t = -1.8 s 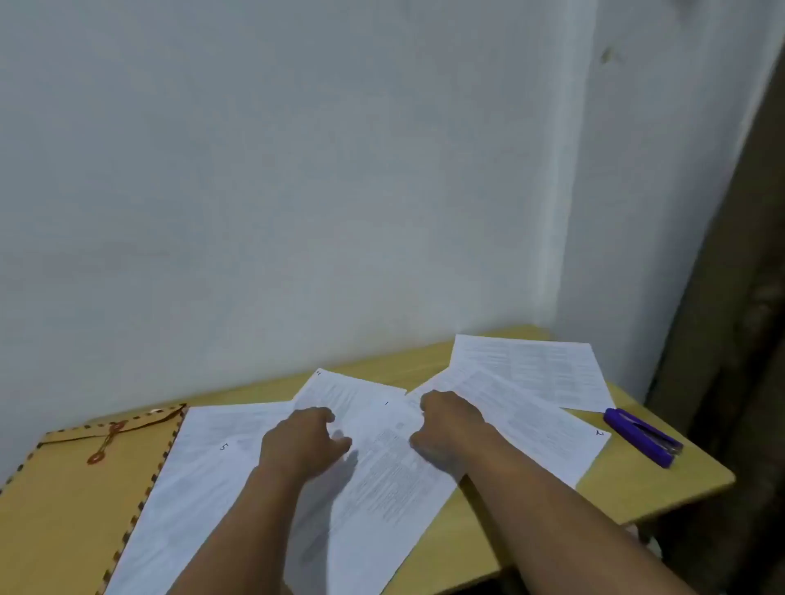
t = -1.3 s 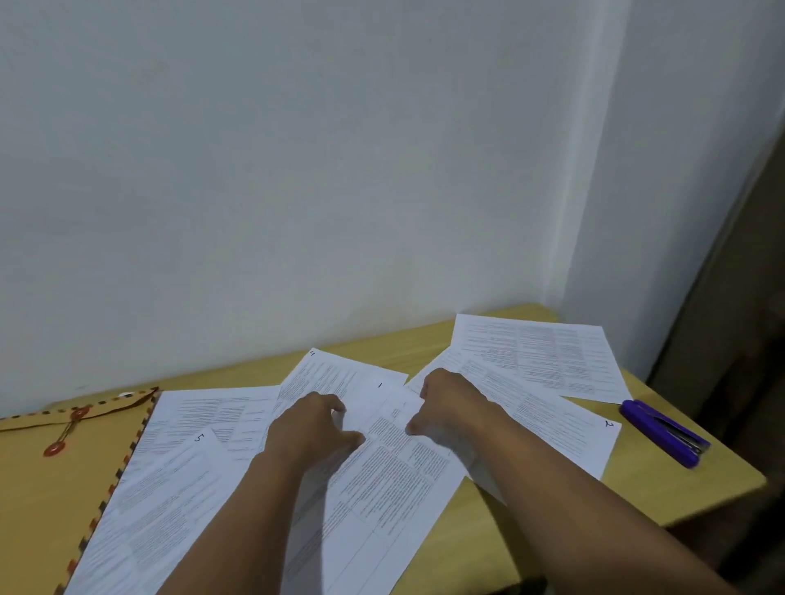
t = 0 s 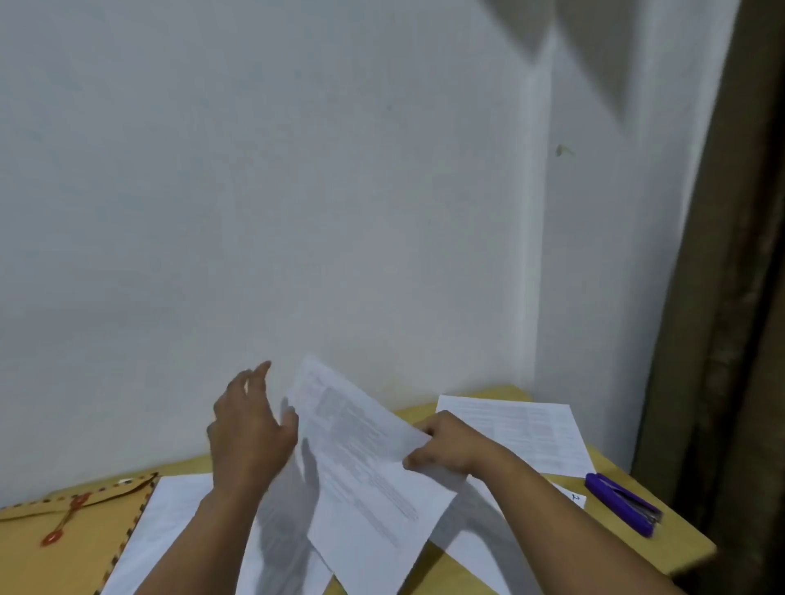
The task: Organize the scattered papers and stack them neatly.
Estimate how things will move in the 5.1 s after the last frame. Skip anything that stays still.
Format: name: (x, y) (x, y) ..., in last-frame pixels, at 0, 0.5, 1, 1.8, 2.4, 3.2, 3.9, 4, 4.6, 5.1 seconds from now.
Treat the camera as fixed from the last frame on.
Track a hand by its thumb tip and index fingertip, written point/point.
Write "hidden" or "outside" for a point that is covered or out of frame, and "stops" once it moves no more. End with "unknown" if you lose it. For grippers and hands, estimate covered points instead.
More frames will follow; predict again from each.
printed sheet numbered 1: (368, 478) (349, 496) (351, 511) (337, 493) (336, 458) (328, 465) (327, 475) (328, 476) (317, 489) (325, 534)
printed sheet numbered 2: (485, 530) (485, 530) (492, 512) (486, 491) (441, 406) hidden hidden hidden hidden hidden
left hand: (291, 409)/(266, 366) (319, 416)/(319, 426) (345, 435)/(354, 445) (330, 425)/(340, 431) (327, 382)/(327, 396) (324, 381)/(323, 394) (322, 407)/(319, 394) (322, 407)/(325, 383) (304, 397)/(323, 390) (318, 443)/(336, 432)
right hand: (407, 465)/(403, 458) (425, 426)/(445, 417) (517, 484)/(518, 473) (525, 481)/(529, 464) (405, 345)/(402, 344) (372, 359)/(366, 369) (374, 379)/(375, 362) (376, 379)/(376, 362) (378, 402)/(374, 383) (389, 449)/(377, 427)

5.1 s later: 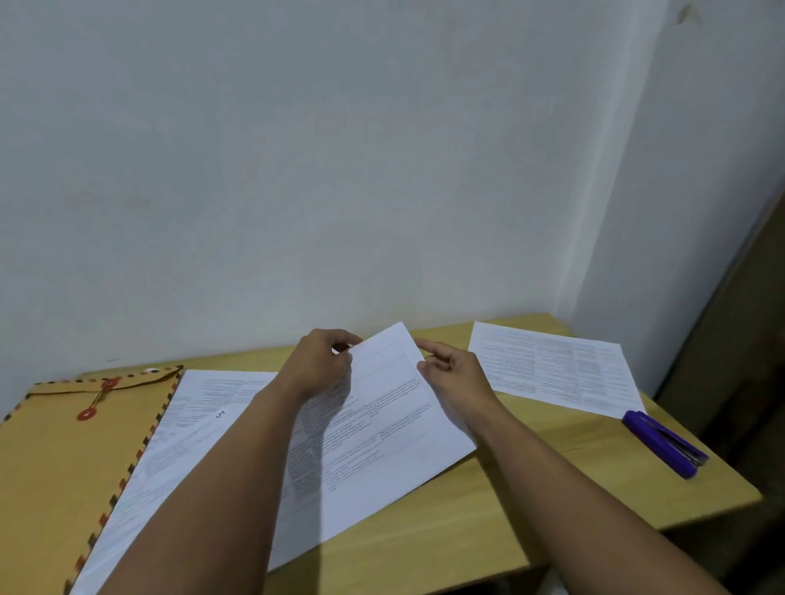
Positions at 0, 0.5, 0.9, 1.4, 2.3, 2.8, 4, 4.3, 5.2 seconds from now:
printed sheet numbered 1: (350, 442) (350, 443) (352, 447) (352, 453) (353, 453) (351, 446) (352, 450) (360, 459) (382, 427)
left hand: (344, 354)/(364, 346) (358, 353)/(374, 344) (365, 363)/(388, 347) (368, 365)/(396, 349) (368, 371)/(394, 353) (362, 361)/(385, 347) (362, 356)/(377, 345) (373, 360)/(389, 354) (395, 354)/(407, 354)
right hand: (419, 368)/(408, 345) (413, 375)/(406, 337) (415, 360)/(406, 331) (414, 356)/(414, 354) (415, 357)/(419, 358) (417, 363)/(417, 349) (419, 370)/(418, 330) (427, 374)/(422, 344) (616, 340)/(622, 332)

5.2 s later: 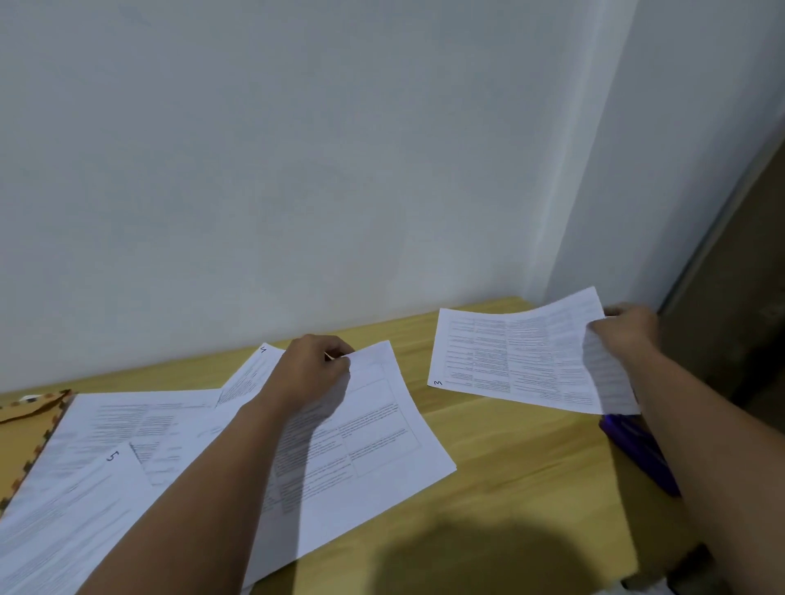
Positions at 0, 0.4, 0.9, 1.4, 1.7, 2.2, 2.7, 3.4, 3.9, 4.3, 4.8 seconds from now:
printed sheet numbered 1: (325, 454) (317, 421) (279, 423) (284, 424) (284, 431) (281, 454) (281, 464) (283, 459) (267, 426) (249, 507) (254, 556)
printed sheet numbered 3: (527, 358) (566, 301) (757, 456) outside outside outside hidden hidden hidden hidden hidden
left hand: (341, 361)/(355, 361) (338, 304)/(352, 310) (281, 171)/(299, 188) (256, 220)/(269, 240) (278, 258)/(292, 276) (293, 298)/(302, 311) (282, 329)/(299, 326) (276, 318)/(289, 320) (236, 274)/(265, 247) (214, 371)/(246, 371) (230, 435)/(258, 429)
right hand: (593, 329)/(598, 319) (556, 203)/(547, 198) (452, 167)/(434, 160) (394, 224)/(365, 222) (371, 258)/(372, 230) (350, 291)/(354, 278) (353, 289)/(353, 295) (353, 290)/(363, 253) (360, 270)/(353, 246) (346, 368)/(321, 354) (328, 421)/(307, 415)

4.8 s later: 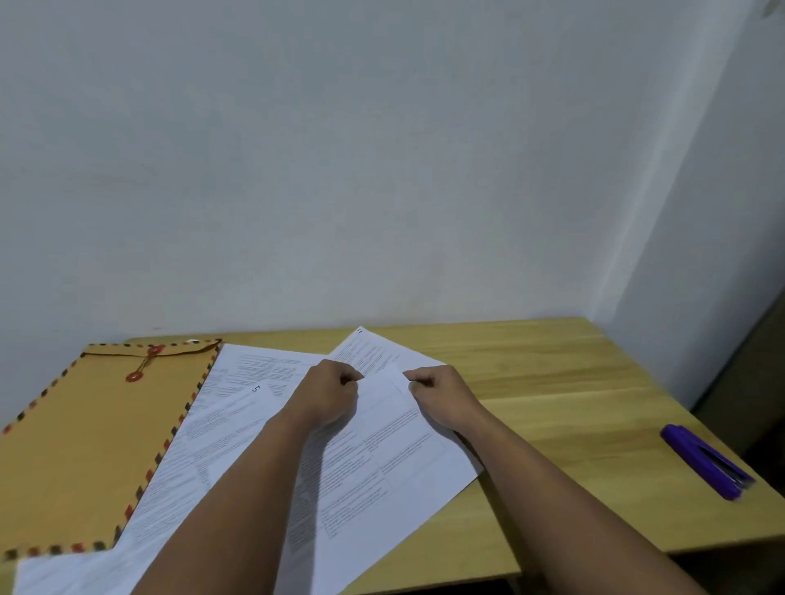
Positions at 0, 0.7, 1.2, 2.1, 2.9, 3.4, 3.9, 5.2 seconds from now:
printed sheet numbered 1: (356, 478) (341, 467) (345, 459) (362, 464) (385, 446) (389, 457) stops
printed sheet numbered 4: (374, 353) (380, 347) (436, 369) (470, 396) hidden hidden hidden hidden
left hand: (346, 383)/(365, 384) (349, 367)/(359, 368) (360, 359)/(361, 368) (377, 362)/(378, 372) (393, 346)/(393, 354) (401, 355)/(402, 363) (413, 366)/(415, 372) (420, 371)/(424, 371)
right hand: (418, 388)/(400, 382) (406, 373)/(423, 364) (459, 399)/(481, 370) (452, 354)/(451, 358) (448, 346)/(437, 350) (456, 364)/(446, 358) (454, 372)/(454, 366) (460, 369)/(463, 368)

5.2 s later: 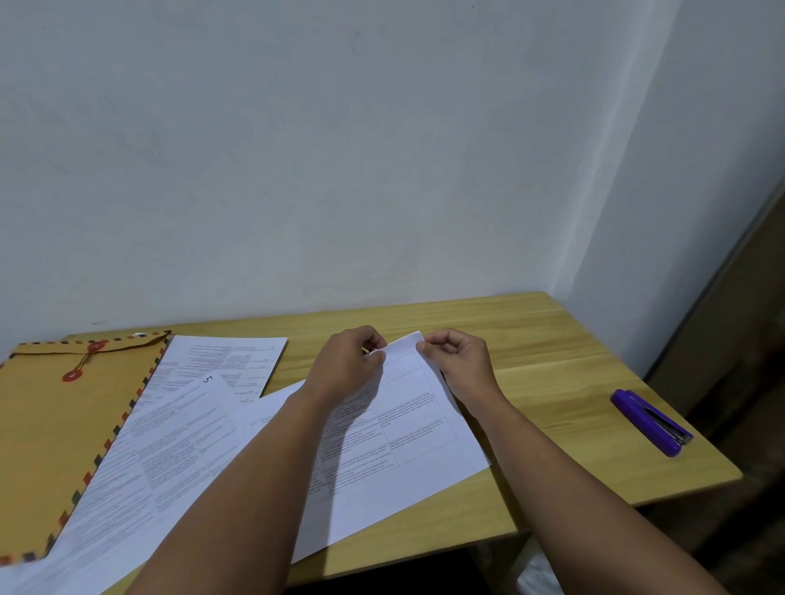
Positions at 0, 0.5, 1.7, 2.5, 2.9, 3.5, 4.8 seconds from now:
printed sheet numbered 1: (356, 439) (353, 437) (373, 422) (314, 384) (137, 481) (65, 551) (392, 432)
printed sheet numbered 5: (153, 472) (153, 472) (153, 472) (153, 472) (153, 472) (190, 476) (475, 337)
left hand: (380, 354)/(383, 354) (377, 351)/(387, 347) (363, 341)/(365, 349) (287, 287)/(301, 292) (90, 384)/(111, 384) (32, 451)/(43, 458) (377, 347)/(388, 352)
right hand: (420, 349)/(424, 348) (422, 347)/(424, 332) (445, 344)/(432, 324) (415, 284)/(391, 263) (211, 351)/(209, 328) (213, 410)/(230, 389) (464, 334)/(456, 333)

